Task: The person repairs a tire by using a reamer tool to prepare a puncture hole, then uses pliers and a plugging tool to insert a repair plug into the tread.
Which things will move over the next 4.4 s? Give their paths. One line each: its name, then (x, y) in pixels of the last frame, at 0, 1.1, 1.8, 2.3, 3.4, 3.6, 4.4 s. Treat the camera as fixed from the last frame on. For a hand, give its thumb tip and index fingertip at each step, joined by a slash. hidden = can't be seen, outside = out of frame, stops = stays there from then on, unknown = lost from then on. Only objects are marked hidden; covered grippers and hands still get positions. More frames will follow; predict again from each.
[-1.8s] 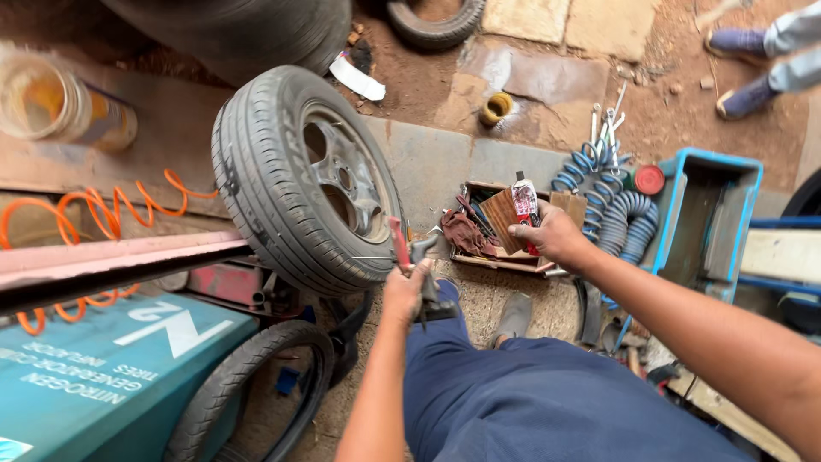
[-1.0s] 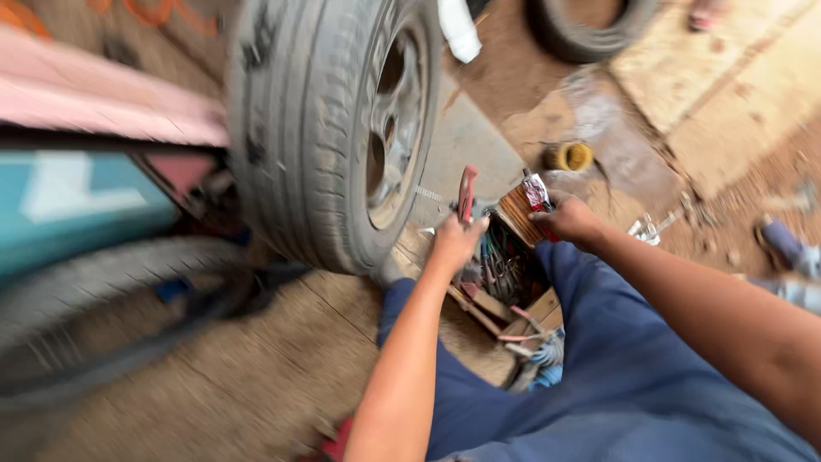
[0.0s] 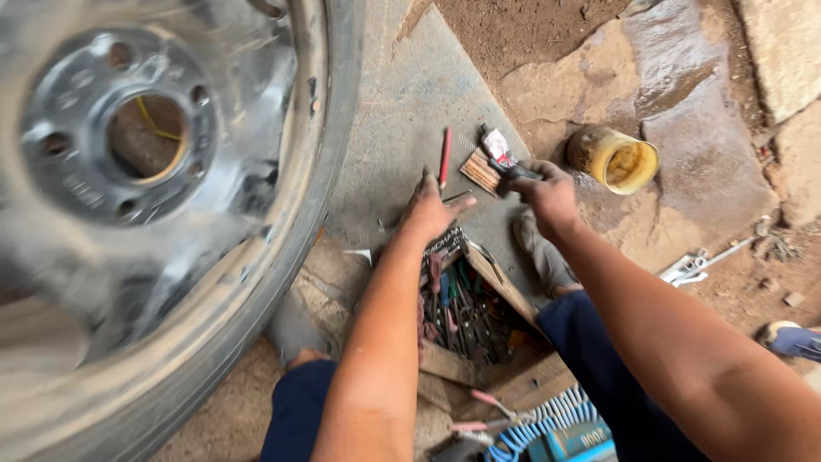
car tire on steel rim: (148, 186) (192, 125) (281, 146) (275, 149) (277, 152) (273, 167) (264, 152)
gray T-handle reamer: (520, 173) (482, 172) (333, 132) (319, 118) (301, 176) (223, 119) (334, 49)
red-handled pliers: (444, 160) (378, 266) hidden hidden hidden hidden hidden
black T-handle plugging tool: (449, 199) (332, 257) hidden hidden hidden hidden hidden
left hand: (467, 201)/(430, 184) (79, 208)/(71, 222) (223, 203)/(149, 211) (224, 201)/(155, 208) (221, 203)/(153, 200) (230, 204)/(160, 200) (213, 192)/(146, 183)
right hand: (511, 183)/(514, 171) (441, 206)/(436, 176) (295, 175)/(320, 120) (284, 161)/(304, 106) (257, 184)/(290, 152) (217, 105)/(288, 107) (333, 92)/(348, 50)

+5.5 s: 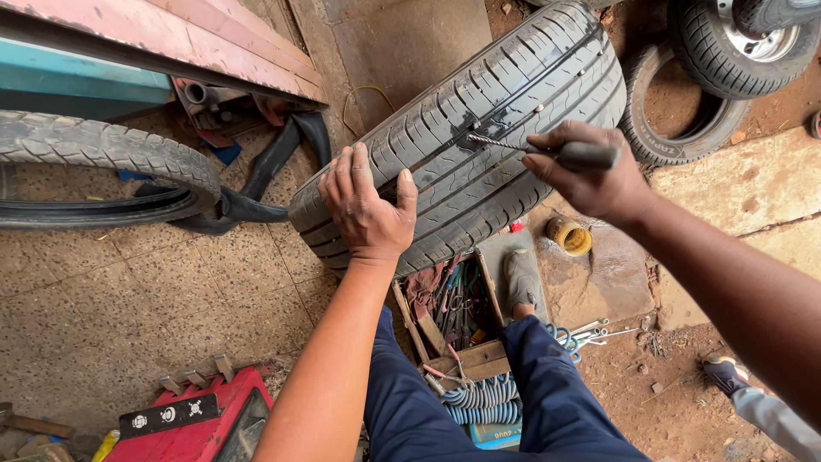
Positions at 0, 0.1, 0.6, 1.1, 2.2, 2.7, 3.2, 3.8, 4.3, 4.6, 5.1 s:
car tire on steel rim: (459, 141) (461, 143) (458, 147) (457, 142) (475, 137) (476, 138) (467, 139) (469, 145) (440, 160) (443, 158) (467, 153)
gray T-handle reamer: (562, 153) (568, 146) (501, 54) (565, 141) (560, 188) (558, 174) (470, 72) (540, 191) (448, 86) (514, 201) (513, 237)
left hand: (407, 170)/(358, 143) (407, 171)/(359, 143) (406, 172)/(360, 146) (404, 168)/(357, 140) (402, 174)/(357, 144) (402, 176)/(358, 144) (407, 172)/(362, 142) (409, 166)/(367, 133) (428, 119)/(389, 112) (419, 128)/(379, 115) (419, 134)/(383, 119)
right hand: (528, 156)/(534, 153) (532, 152)/(545, 155) (491, 93)/(500, 79) (516, 138)/(532, 104) (529, 187)/(539, 164) (530, 179)/(535, 159) (492, 119)/(508, 92) (521, 194)/(521, 170) (474, 120)/(472, 92) (508, 198)/(491, 170) (509, 231)/(505, 202)

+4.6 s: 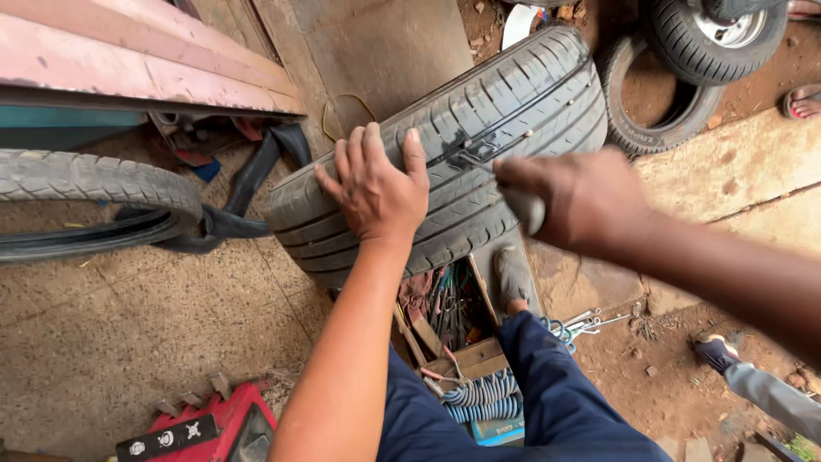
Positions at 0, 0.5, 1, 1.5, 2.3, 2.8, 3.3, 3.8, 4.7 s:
car tire on steel rim: (439, 157) (462, 150) (467, 158) (463, 155) (439, 149) (452, 144) (454, 144) (463, 142) (469, 144)
gray T-handle reamer: (513, 196) (514, 232) (550, 221) (545, 193) (498, 108) (484, 176) (515, 99) (512, 92) (551, 112)
left hand: (413, 128)/(371, 117) (414, 134)/(375, 121) (410, 138)/(378, 124) (411, 136)/(377, 122) (424, 135)/(415, 107) (419, 152)/(418, 114) (418, 165)/(423, 135) (415, 168)/(419, 136) (419, 166)/(426, 135)
right hand: (507, 193)/(489, 166) (510, 226)/(504, 197) (522, 213)/(534, 195) (518, 198)/(525, 176) (497, 135)/(519, 117) (511, 175)/(505, 174) (487, 139)/(498, 130) (491, 132)/(500, 131) (512, 145)/(527, 137)

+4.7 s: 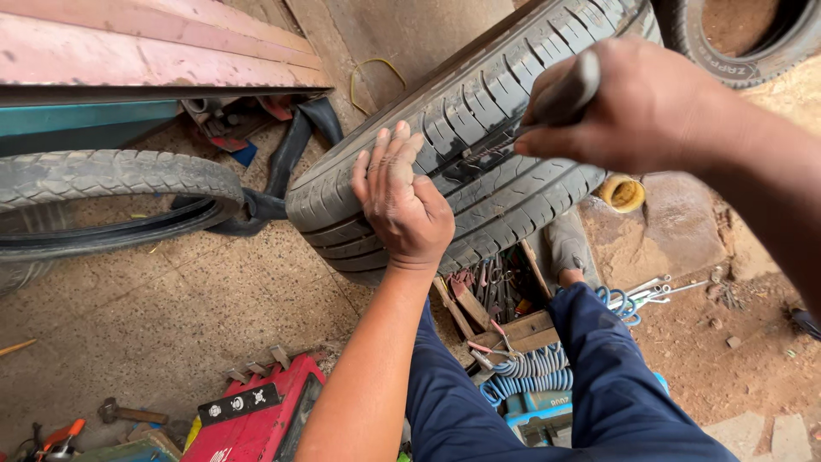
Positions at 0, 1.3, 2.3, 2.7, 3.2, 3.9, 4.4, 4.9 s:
car tire on steel rim: (468, 141) (459, 143) (443, 136) (459, 130) (476, 133) (494, 138) (493, 137) (462, 132)
gray T-handle reamer: (558, 103) (545, 159) (489, 116) (538, 96) (555, 104) (584, 191) (547, 227) (526, 129)
left hand: (413, 172)/(417, 136) (423, 171)/(427, 137) (424, 182)/(424, 145) (420, 190)/(420, 152) (416, 191)/(420, 155) (415, 187)/(421, 150) (418, 187)/(424, 150) (422, 200)/(421, 165)
right hand: (511, 149)/(531, 133) (509, 177)/(523, 157) (502, 155)/(529, 125) (506, 152)/(517, 147) (510, 155)/(533, 154) (543, 210)/(544, 192) (526, 229)/(538, 210) (490, 174)/(511, 163)

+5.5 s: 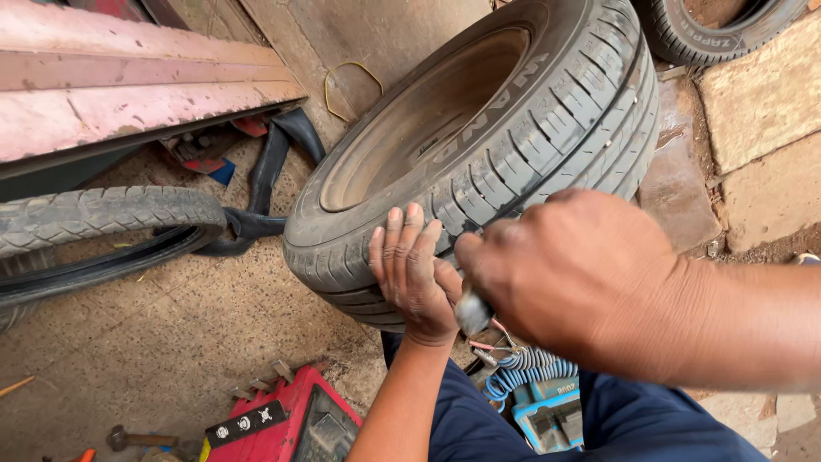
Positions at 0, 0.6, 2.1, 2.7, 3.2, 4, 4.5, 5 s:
car tire on steel rim: (472, 157) (466, 158) (481, 158) (460, 165) (448, 169) (466, 143) (464, 159) (479, 158)
gray T-handle reamer: (471, 305) (475, 162) (530, 312) (425, 157) (516, 204) (376, 296) (475, 168) (483, 158)
left hand: (433, 249)/(432, 217) (430, 254)/(429, 216) (438, 252)/(437, 218) (421, 254)/(422, 216) (417, 255)/(419, 221) (434, 263)/(427, 230) (423, 262)/(422, 229) (422, 256)/(423, 224)
right hand: (494, 269)/(513, 256) (481, 215)/(511, 177) (561, 298)/(543, 271) (456, 203)/(468, 176) (498, 234)/(505, 205) (453, 283)/(441, 253) (486, 217)/(494, 175) (491, 214)/(493, 185)

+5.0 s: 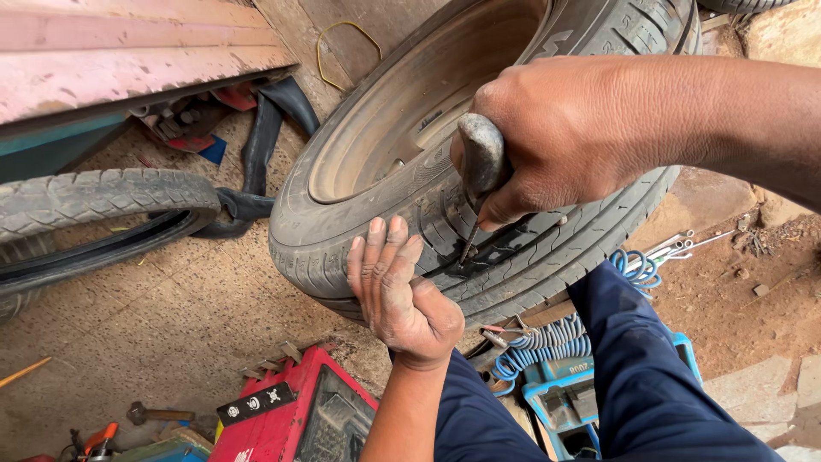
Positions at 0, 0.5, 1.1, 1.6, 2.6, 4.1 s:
car tire on steel rim: (477, 160) (488, 151) (490, 146) (504, 155) (509, 171) (411, 162)
gray T-handle reamer: (481, 164) (476, 160) (464, 157) (664, 224) (595, 327) (442, 151)
left hand: (412, 273)/(413, 237) (413, 275)/(414, 236) (411, 273)/(414, 237) (408, 269)/(413, 235) (415, 256)/(420, 214) (409, 253)/(411, 217)
right hand: (489, 231)/(493, 194) (488, 229)/(489, 191) (479, 225)/(496, 181) (611, 273)/(604, 243) (540, 307)/(554, 277) (456, 210)/(493, 161)

